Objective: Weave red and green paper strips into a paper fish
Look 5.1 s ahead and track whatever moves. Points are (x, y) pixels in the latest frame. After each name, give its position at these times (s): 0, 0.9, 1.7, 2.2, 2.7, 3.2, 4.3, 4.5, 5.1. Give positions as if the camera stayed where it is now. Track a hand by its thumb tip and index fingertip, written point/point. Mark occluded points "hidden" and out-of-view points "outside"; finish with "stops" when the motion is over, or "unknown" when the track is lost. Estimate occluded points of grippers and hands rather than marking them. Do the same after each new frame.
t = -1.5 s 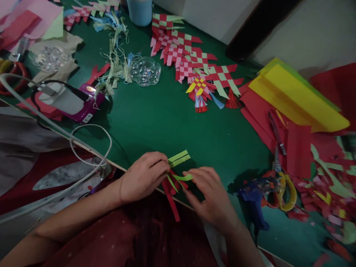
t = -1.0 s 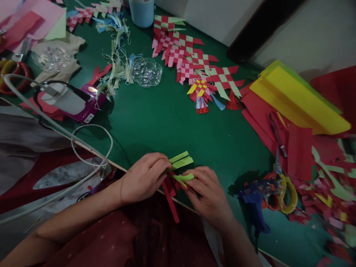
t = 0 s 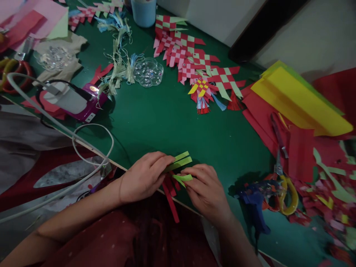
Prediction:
left hand: (164, 170)/(175, 162) (158, 167)/(175, 166) (159, 190)/(169, 177) (161, 193)/(171, 179) (160, 194)/(170, 180) (156, 186)/(165, 180) (173, 175)/(172, 172) (172, 173)/(172, 173) (167, 172)/(172, 172)
right hand: (186, 180)/(177, 180) (182, 180)/(176, 181) (185, 183)/(175, 178) (179, 187)/(174, 180) (177, 193)/(175, 183) (178, 191)/(175, 181) (180, 187)/(174, 182) (182, 185)/(177, 183) (184, 176)/(177, 173)

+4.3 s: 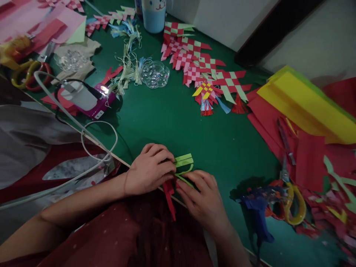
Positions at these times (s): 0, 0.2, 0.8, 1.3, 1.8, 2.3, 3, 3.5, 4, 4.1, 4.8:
left hand: (175, 174)/(173, 171) (173, 172)/(173, 172) (169, 171)/(173, 171) (169, 172)/(174, 170) (169, 170)/(172, 171) (170, 172)/(172, 172) (155, 191)/(165, 182) (152, 196)/(167, 181) (161, 209)/(179, 176) (162, 207)/(178, 175) (157, 175)/(166, 175)
right hand: (181, 186)/(175, 181) (183, 184)/(177, 182) (185, 175)/(178, 171) (179, 179)/(174, 175) (184, 183)/(184, 166) (189, 174)/(189, 159) (184, 182)/(180, 173) (179, 189)/(176, 177) (182, 159)/(180, 144) (179, 155)/(177, 140) (193, 160)/(188, 152)

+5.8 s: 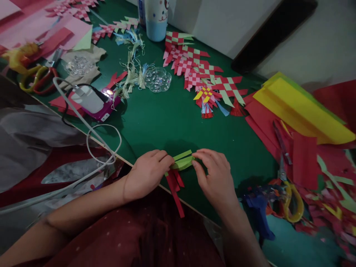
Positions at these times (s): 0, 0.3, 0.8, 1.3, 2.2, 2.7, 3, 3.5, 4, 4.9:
left hand: (169, 166)/(170, 167) (166, 164)/(169, 167) (168, 165)/(168, 169) (168, 165)/(167, 170) (165, 163)/(168, 170) (167, 164)/(166, 169) (166, 165)/(170, 167) (167, 165)/(170, 166) (166, 165)/(169, 167) (167, 165)/(173, 159)
right hand: (194, 160)/(192, 156) (189, 181)/(191, 174) (189, 183)/(183, 179) (183, 180)/(182, 182) (187, 164)/(187, 165) (183, 175)/(182, 174) (182, 179)/(180, 177) (182, 186)/(178, 170) (190, 173)/(190, 159) (176, 189)/(175, 175)

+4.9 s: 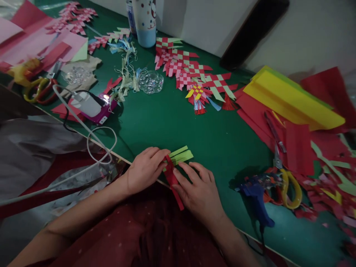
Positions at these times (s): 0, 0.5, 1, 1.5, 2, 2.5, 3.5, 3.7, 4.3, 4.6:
left hand: (165, 161)/(170, 154) (165, 161)/(170, 158) (165, 159)/(170, 159) (165, 160)/(170, 159) (166, 161)/(171, 158) (164, 158)/(170, 157) (162, 159)/(167, 162) (163, 158)/(169, 158) (165, 164)/(171, 158) (164, 164)/(169, 156)
right hand: (174, 183)/(173, 170) (185, 173)/(181, 161) (178, 174)/(180, 175) (179, 171)/(178, 172) (183, 162)/(181, 158) (187, 155)/(186, 155) (184, 153)/(178, 150) (184, 150)/(179, 147) (184, 170)/(182, 164) (182, 177)/(182, 169)

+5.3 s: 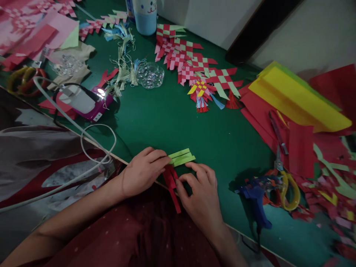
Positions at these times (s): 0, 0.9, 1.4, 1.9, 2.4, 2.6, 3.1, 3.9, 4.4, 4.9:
red and green woven paper strips: (172, 167) (176, 175) (197, 161) (195, 156) (194, 162) (194, 169) (190, 159) (185, 166) (186, 165) (182, 164)
left hand: (165, 166)/(173, 161) (157, 197)/(175, 164) (203, 176)/(201, 153) (196, 165)/(195, 146) (190, 167)/(193, 149) (189, 171)/(194, 152) (189, 163)/(189, 152) (186, 158)/(177, 164) (189, 163)/(184, 158) (184, 182)/(188, 154)
right hand: (181, 178)/(182, 181) (188, 192)/(179, 185) (214, 170)/(208, 160) (200, 169)/(196, 159) (207, 161)/(199, 152) (191, 167)/(190, 163) (199, 163)/(192, 164) (191, 173)/(192, 179) (189, 177)/(190, 181) (189, 178)/(189, 180)

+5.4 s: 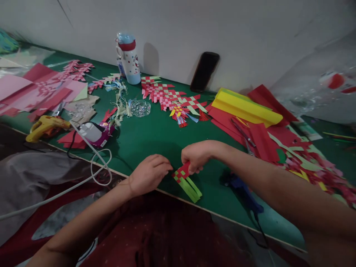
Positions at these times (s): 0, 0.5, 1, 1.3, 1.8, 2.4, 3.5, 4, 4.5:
red and green woven paper strips: (184, 177) (178, 170) (177, 169) (177, 170) (178, 169) (176, 167) (180, 169) stops
left hand: (167, 170)/(173, 170) (169, 191)/(175, 178) (170, 193)/(175, 180) (169, 191)/(174, 179) (168, 191)/(173, 180) (168, 191)/(171, 181) (182, 186)/(179, 170) (184, 186)/(178, 170) (171, 187)/(176, 177)
right hand: (192, 176)/(194, 170) (177, 156)/(171, 150) (184, 190)/(179, 177) (183, 183)/(181, 171) (186, 175)/(184, 168) (180, 176)/(176, 169) (182, 157)/(182, 160) stops

